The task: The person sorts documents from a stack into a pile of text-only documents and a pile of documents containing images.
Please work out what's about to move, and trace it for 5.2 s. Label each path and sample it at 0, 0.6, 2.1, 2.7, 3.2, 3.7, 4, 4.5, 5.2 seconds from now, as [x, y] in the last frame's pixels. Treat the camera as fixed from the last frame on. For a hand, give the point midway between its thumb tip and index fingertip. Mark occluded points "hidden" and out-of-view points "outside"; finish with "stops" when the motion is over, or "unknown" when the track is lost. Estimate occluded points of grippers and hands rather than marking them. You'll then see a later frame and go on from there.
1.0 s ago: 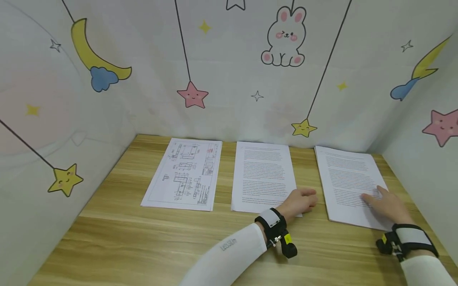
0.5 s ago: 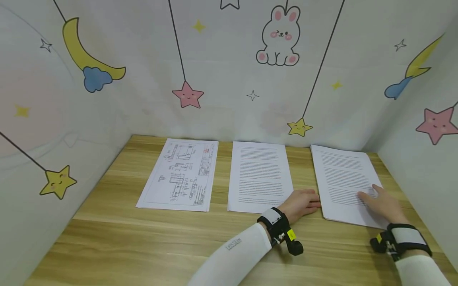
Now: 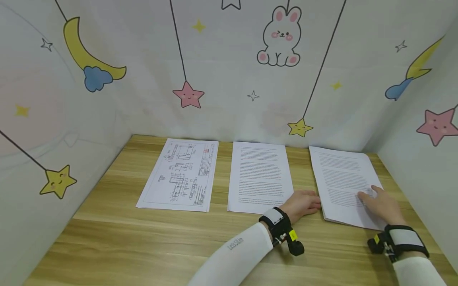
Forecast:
printed text sheet: [346, 184] [342, 184] [314, 168] [286, 163] [266, 168] [262, 173] stops
left hand: [314, 196] [313, 194] [280, 176] [254, 164] [238, 169] [235, 175] [233, 177] [232, 179] [234, 172]
right hand: [361, 189] [359, 190] [335, 172] [309, 162] [290, 167] [284, 172] [282, 174] [281, 178] [286, 175]

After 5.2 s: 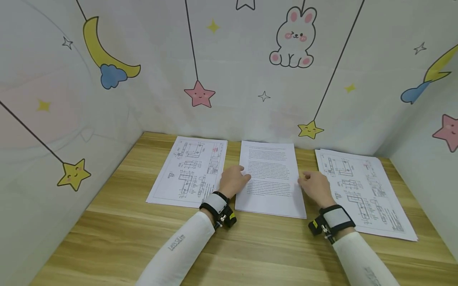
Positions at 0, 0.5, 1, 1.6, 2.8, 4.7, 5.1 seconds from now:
left hand: [243, 172] [261, 168] [288, 178] [314, 191] [320, 196] stops
right hand: [295, 176] [316, 169] [350, 174] [367, 189] [373, 200] [370, 197] [367, 197]

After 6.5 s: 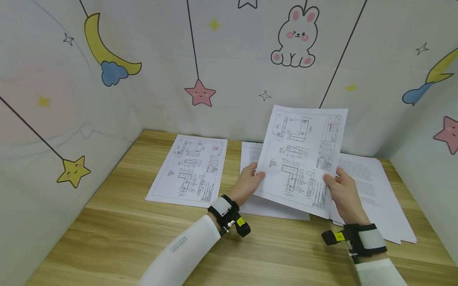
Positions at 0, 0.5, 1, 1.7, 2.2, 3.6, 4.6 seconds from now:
technical drawing sheet: [302, 160] [259, 151] [226, 149] [196, 163] [193, 168] stops
left hand: [260, 167] [221, 162] [189, 160] [163, 171] [160, 175] [224, 154] [288, 177]
right hand: [321, 166] [280, 162] [246, 161] [217, 170] [214, 179] [265, 157] [346, 173]

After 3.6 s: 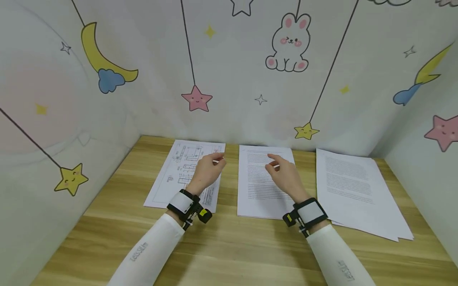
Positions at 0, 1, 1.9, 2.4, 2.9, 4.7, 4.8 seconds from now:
printed text sheet with short text: [352, 191] [352, 191] [352, 191] [352, 190] [352, 189] [327, 163] [321, 161]
left hand: [222, 157] [286, 178] [311, 197] [314, 196] [317, 196] [288, 179] [283, 175]
right hand: [263, 160] [342, 173] [364, 194] [366, 193] [370, 192] unknown

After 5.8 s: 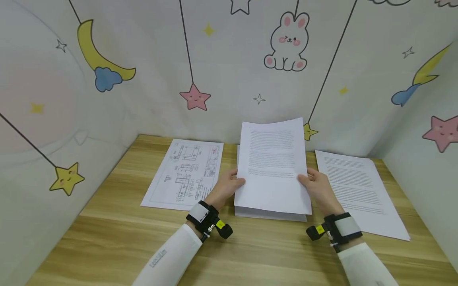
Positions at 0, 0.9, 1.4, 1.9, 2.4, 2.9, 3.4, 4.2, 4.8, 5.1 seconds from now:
printed text sheet with short text: [273, 167] [267, 178] stops
left hand: [240, 174] [238, 184] [235, 185] [233, 182] [241, 173] [256, 167] [280, 175] [313, 195] [320, 201] [319, 201]
right hand: [295, 170] [288, 180] [289, 183] [290, 182] [298, 179] [319, 177] [341, 182] [359, 194] [370, 200] [370, 201]

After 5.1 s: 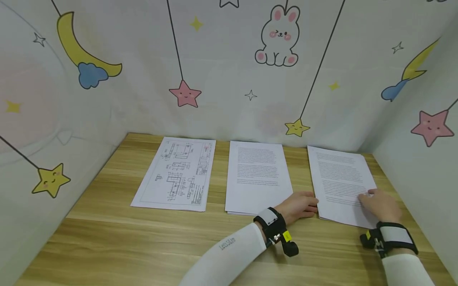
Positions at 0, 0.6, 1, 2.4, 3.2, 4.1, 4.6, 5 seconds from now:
printed text sheet with long text: [343, 184] [340, 183] [337, 184] [296, 157] [266, 165] [259, 176] stops
left hand: [311, 197] [312, 198] [309, 196] [260, 171] [233, 180] [227, 184] [224, 184] [228, 178]
right hand: [361, 195] [359, 192] [359, 188] [313, 162] [288, 166] [281, 174] [282, 177] [292, 176]

